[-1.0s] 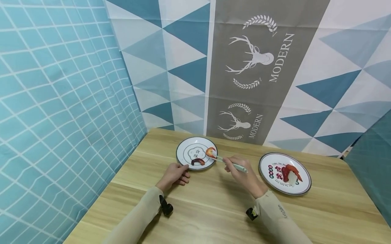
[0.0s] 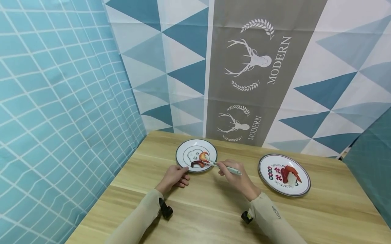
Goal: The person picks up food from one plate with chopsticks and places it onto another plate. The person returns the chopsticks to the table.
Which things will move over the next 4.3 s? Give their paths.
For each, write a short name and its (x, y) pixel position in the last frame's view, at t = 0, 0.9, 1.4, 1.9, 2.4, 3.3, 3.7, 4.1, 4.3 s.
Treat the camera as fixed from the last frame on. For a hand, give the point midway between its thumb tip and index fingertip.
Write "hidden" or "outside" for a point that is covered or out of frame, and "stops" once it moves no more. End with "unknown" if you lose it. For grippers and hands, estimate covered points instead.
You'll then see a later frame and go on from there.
pale green chopsticks: (222, 167) (224, 165) (226, 165) (229, 164) (230, 165) (249, 166) (262, 169) (267, 169) (270, 170)
right hand: (214, 167) (218, 162) (219, 162) (224, 162) (225, 163) (242, 161) (254, 164) (260, 166) (265, 166)

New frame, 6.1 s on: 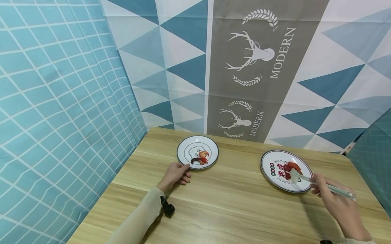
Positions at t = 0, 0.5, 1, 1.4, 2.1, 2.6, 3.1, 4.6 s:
pale green chopsticks: (320, 184) (314, 184) (315, 185) (311, 183) (307, 180) (297, 174) (284, 171) (270, 164)
dark red food slice: (287, 171) (287, 171) (283, 167) (282, 165) (279, 160) (270, 154) (259, 152) (244, 147)
right hand: (314, 178) (309, 181) (304, 181) (302, 179) (300, 174) (291, 169) (279, 166) (263, 160)

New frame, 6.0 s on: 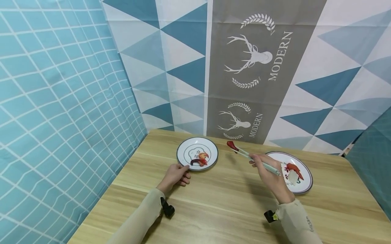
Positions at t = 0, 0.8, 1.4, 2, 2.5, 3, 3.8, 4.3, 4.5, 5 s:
pale green chopsticks: (256, 161) (249, 161) (242, 162) (239, 162) (236, 162) (234, 163) (232, 163) stops
dark red food slice: (232, 146) (225, 146) (219, 148) (217, 148) (214, 149) (212, 151) (210, 151) stops
right hand: (249, 157) (242, 158) (235, 158) (233, 159) (229, 159) (226, 161) (224, 162) stops

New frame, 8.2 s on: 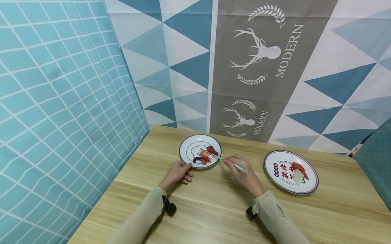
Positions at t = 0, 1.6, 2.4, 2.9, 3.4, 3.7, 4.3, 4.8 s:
pale green chopsticks: (230, 162) (255, 168) (282, 173) (304, 181) (328, 186) (339, 188) (341, 189) (337, 189)
right hand: (221, 163) (249, 166) (277, 170) (297, 176) (322, 180) (331, 180) (338, 185) (333, 185)

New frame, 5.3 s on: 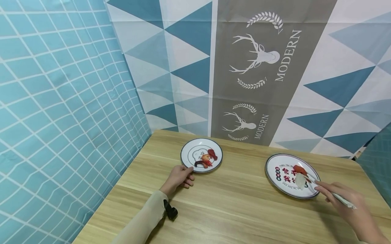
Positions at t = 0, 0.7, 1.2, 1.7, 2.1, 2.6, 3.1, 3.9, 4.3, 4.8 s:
pale green chopsticks: (327, 191) (318, 185) (319, 180) (324, 178) (317, 176) (316, 175) (315, 176) (309, 179) (301, 172) (308, 169)
long red-orange seafood piece: (301, 171) (298, 167) (295, 165) (294, 162) (290, 161) (287, 159) (283, 165) (282, 164) (281, 160) (283, 161)
right hand: (318, 190) (309, 187) (310, 179) (321, 172) (313, 172) (312, 170) (310, 174) (298, 179) (290, 173) (301, 166)

